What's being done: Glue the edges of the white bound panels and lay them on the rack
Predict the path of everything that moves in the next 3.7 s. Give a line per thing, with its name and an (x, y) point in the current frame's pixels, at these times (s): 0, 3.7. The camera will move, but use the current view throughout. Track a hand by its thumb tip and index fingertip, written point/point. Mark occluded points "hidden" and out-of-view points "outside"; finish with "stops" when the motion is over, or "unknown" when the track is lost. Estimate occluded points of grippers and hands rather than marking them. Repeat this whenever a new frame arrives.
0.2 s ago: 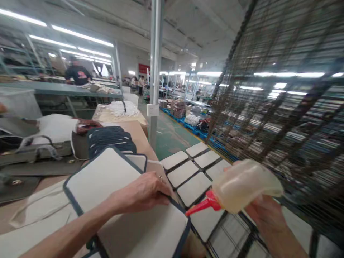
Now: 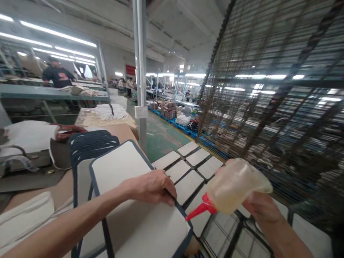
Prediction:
glue bottle with red nozzle: (234, 186) (291, 220)
white panel with dark binding: (137, 206) (176, 188)
left hand: (174, 205)/(174, 207) (190, 154)/(183, 158)
right hand: (248, 192)/(231, 160) (287, 219)/(313, 206)

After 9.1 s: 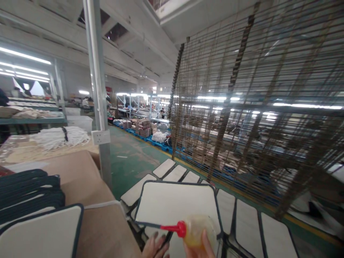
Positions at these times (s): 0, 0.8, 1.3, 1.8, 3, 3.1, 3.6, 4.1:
glue bottle with red nozzle: hidden hidden (250, 220) (249, 229) (267, 251) (268, 252) (259, 243) (249, 239)
white panel with dark binding: (177, 211) (156, 220) (142, 245) (141, 246) (137, 237) (137, 237) (139, 241) (141, 245)
left hand: (154, 236)/(154, 226) (173, 197)/(175, 192) (166, 220)/(177, 213) (165, 219)/(177, 210) (161, 203)/(171, 195) (161, 202)/(171, 193) (162, 200)/(169, 195) (160, 201)/(165, 197)

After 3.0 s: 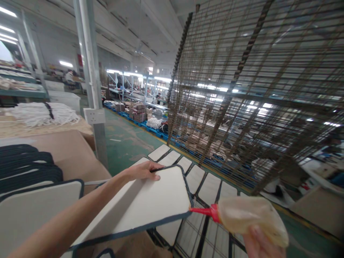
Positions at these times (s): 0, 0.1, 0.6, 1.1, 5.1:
glue bottle with red nozzle: (248, 216) (249, 217) (244, 211) (236, 208) (240, 212)
white panel with dark binding: (140, 206) (139, 206) (141, 210) (144, 213) (180, 225)
left hand: (161, 180)/(170, 174) (161, 179)/(170, 172) (162, 178)/(168, 174) (161, 178)/(165, 176) (186, 189)/(188, 179)
right hand: (248, 225)/(254, 211) (247, 224)/(256, 213) (242, 210)/(249, 202) (236, 208)/(244, 199) (241, 222)/(245, 210)

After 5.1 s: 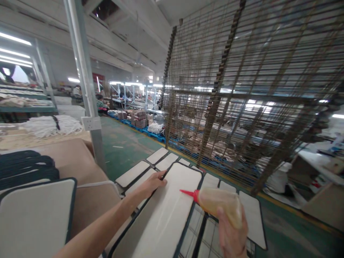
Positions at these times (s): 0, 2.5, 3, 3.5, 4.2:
glue bottle with red nozzle: (218, 203) hidden hidden hidden (131, 188)
white panel with dark binding: (161, 216) (193, 232) (184, 228) hidden hidden
left hand: (168, 183)/(173, 175) (186, 215)/(188, 212) unknown

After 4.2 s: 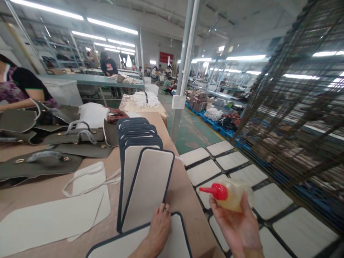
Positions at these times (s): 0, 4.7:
white panel with dark binding: (141, 245) (177, 197)
left hand: (167, 225)/(171, 213) (211, 169)/(203, 170)

